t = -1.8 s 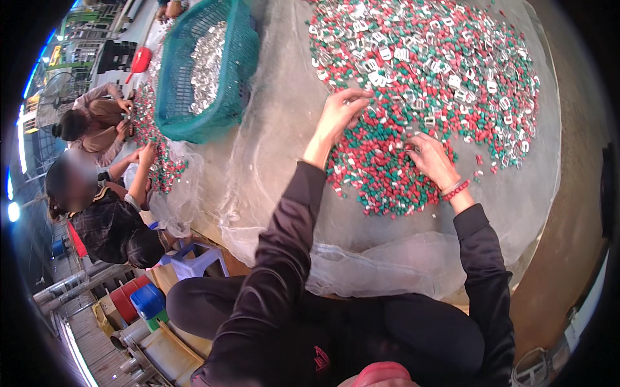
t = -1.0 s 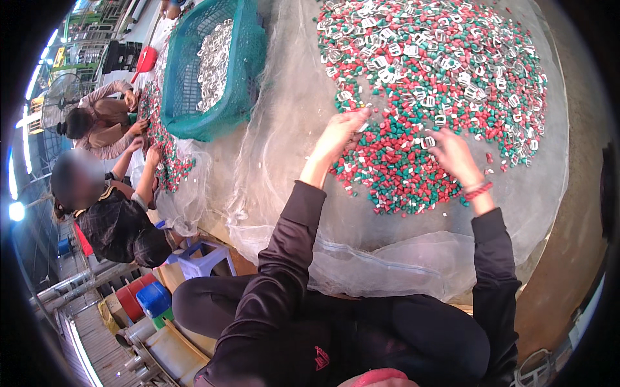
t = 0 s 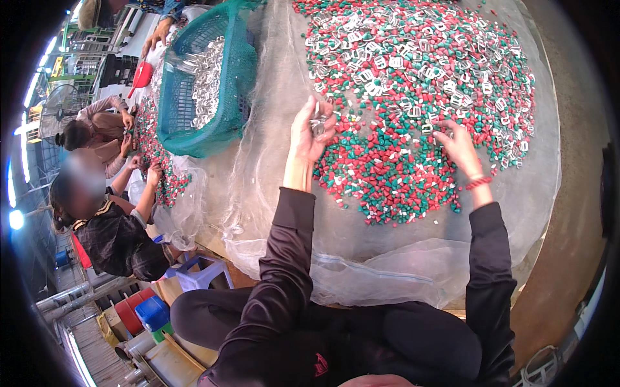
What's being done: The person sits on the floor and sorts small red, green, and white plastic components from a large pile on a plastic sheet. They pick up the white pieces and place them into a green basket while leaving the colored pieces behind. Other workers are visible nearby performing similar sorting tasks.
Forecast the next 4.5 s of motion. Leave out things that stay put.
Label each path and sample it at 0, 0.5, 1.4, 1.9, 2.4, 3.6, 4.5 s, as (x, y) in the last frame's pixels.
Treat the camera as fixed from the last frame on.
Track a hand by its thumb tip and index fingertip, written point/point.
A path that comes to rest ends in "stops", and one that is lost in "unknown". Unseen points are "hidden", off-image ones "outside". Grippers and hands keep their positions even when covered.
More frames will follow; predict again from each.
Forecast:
handful of silver-white buckles: (434, 167) (423, 166) (464, 169) (460, 167) hidden (461, 163) hidden
handful of silver-white buckles: (318, 124) hidden hidden (399, 131) hidden (385, 152) (209, 92)
left hand: (313, 101)/(326, 106) (332, 118)/(324, 120) (377, 120)/(369, 109) (415, 110)/(412, 122) (405, 140)/(399, 137) (378, 124)/(393, 125) (193, 94)/(207, 72)
right hand: (438, 135)/(441, 124) (415, 150)/(409, 145) (469, 152)/(459, 142) (461, 152)/(453, 136) (433, 120)/(431, 108) (472, 140)/(456, 134) (497, 145)/(489, 126)

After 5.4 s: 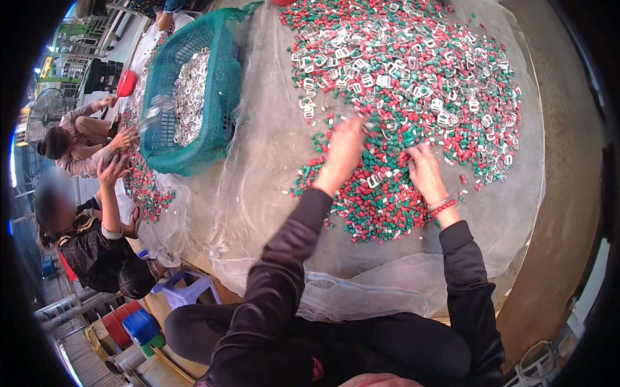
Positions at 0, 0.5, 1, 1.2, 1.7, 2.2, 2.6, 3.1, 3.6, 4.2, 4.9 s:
small cluster of silver-white buckles: hidden (421, 172) (396, 183) (405, 176) (398, 171) (400, 185) (401, 188) (419, 179) (405, 198) (407, 202) (468, 187)
left hand: (361, 134)/(360, 118) (372, 160)/(365, 117) (389, 167)/(389, 136) (368, 153)/(376, 145) (390, 166)/(389, 161) (390, 176)/(402, 163) (389, 184)/(405, 175) (384, 191)/(384, 196) (397, 200)/(393, 195) (404, 195)/(406, 188) (352, 181)/(369, 192)
right hand: (413, 161)/(408, 151) (420, 177)/(430, 140) (411, 181)/(402, 174) (415, 178)/(408, 169) (411, 179)/(407, 172) (419, 181)/(406, 179) (416, 184)/(408, 184) (432, 180)/(431, 171) (405, 198)/(401, 193) (416, 195)/(409, 192) (479, 172)/(473, 171)

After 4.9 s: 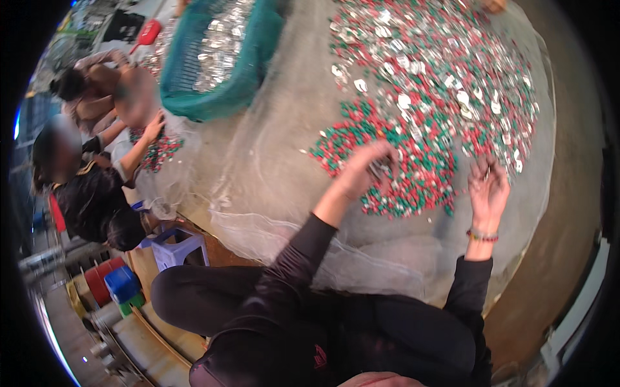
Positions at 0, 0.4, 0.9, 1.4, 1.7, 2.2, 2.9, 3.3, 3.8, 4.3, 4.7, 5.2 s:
small cluster of silver-white buckles: (483, 176) (475, 167) (466, 157) (472, 157) hidden hidden hidden hidden (458, 153) (459, 160) hidden hidden
handful of silver-white buckles: (381, 169) (391, 146) (403, 120) (392, 138) (386, 149) (377, 145) (361, 140) (368, 137) (377, 133) (386, 130) stops
left hand: (380, 144)/(393, 160) (392, 159)/(388, 150) (409, 95)/(421, 112) (417, 139)/(410, 129) (392, 131)/(393, 140) (378, 108)/(376, 113) (373, 120)/(369, 121) (411, 140)/(402, 132) (408, 132)/(399, 121) (390, 115)/(394, 113) (398, 63)/(399, 65) (400, 99)/(395, 91)
right hand: (496, 164)/(491, 162) (440, 144)/(452, 130) (478, 153)/(472, 147) (480, 136)/(470, 129) (444, 110)/(449, 92) (437, 135)/(436, 123) (413, 124)/(415, 113) (451, 136)/(450, 142) (463, 148)/(466, 150) (462, 148)/(455, 142) (442, 151)/(440, 142) (439, 143)/(440, 134)

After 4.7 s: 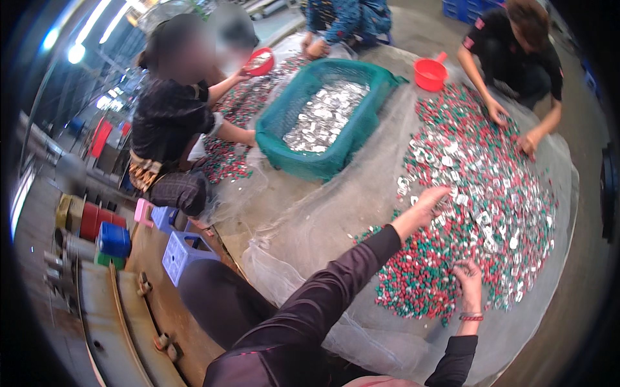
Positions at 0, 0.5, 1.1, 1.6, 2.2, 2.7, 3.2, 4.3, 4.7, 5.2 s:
handful of silver-white buckles: (421, 243) (420, 245) (419, 247) (419, 270) hidden hidden hidden hidden hidden hidden
left hand: (449, 191)/(449, 193) (440, 220)/(438, 213) (430, 230)/(433, 243) (424, 248)/(440, 250) (373, 138)/(370, 126) (423, 240)/(423, 229) (432, 251)/(426, 248) (451, 271)/(449, 258) (439, 282)/(444, 272) (447, 273)/(448, 262)
right hand: (457, 271)/(458, 264) (457, 265)/(461, 257) (465, 255)/(464, 252) (429, 270)/(432, 260) (490, 257)/(521, 239) (449, 263)/(447, 250) (462, 265)/(459, 262) (450, 274)/(452, 264) (446, 282)/(447, 268) (443, 279)/(445, 271)

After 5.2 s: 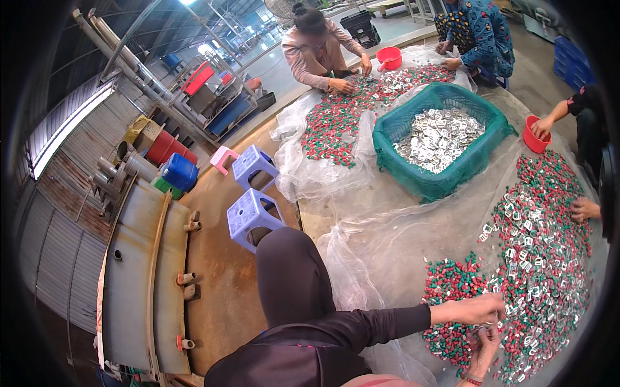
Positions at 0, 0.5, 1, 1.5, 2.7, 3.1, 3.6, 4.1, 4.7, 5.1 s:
handful of silver-white buckles: hidden hidden (470, 304) hidden hidden hidden (471, 292) (469, 303) (475, 265) hidden
handful of silver-white buckles: hidden hidden (502, 344) hidden (499, 345) (498, 334) (497, 322) (501, 328) hidden hidden
left hand: (490, 326)/(495, 317) (495, 323)/(498, 317) (478, 294)/(474, 306) (489, 300)/(486, 287) (500, 288)/(500, 288) (498, 296)/(493, 291) (480, 277)/(489, 283) (478, 283)/(488, 292) (479, 241)/(488, 246) (456, 143)/(451, 127)
right hand: (481, 331)/(486, 325) (493, 331)/(497, 321) (508, 346)/(513, 337) (477, 325)/(480, 327) (512, 337)/(509, 330) (504, 311)/(514, 311) (505, 316)/(503, 313) (510, 322)/(513, 312) (516, 317)/(523, 301) (525, 329)/(540, 322)

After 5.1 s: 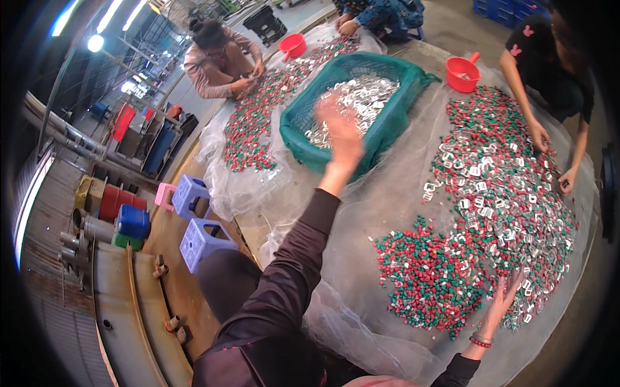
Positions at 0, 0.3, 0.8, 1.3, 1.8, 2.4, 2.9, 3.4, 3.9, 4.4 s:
handful of silver-white buckles: hidden hidden hidden hidden (438, 259) hidden hidden (418, 257) hidden hidden
handful of silver-white buckles: hidden hidden hidden (480, 272) (469, 285) (468, 293) (468, 299) (465, 283) (455, 289) (478, 311)
left hand: (358, 113)/(348, 98) (473, 176)/(469, 152) (448, 264)/(455, 250) (441, 247)/(444, 241) (439, 241)/(450, 247) (445, 253)/(444, 250) (423, 261)/(422, 251) (431, 240)/(431, 250) (455, 283)/(456, 281) (428, 268)/(437, 252)
right hand: (507, 278)/(523, 265) (490, 246)/(520, 225) (462, 274)/(471, 254) (486, 274)/(480, 263) (479, 286)/(477, 276) (453, 290)/(458, 279) (463, 293)/(465, 294) (466, 274)/(460, 267) (462, 282)/(458, 273) (489, 295)/(482, 302)

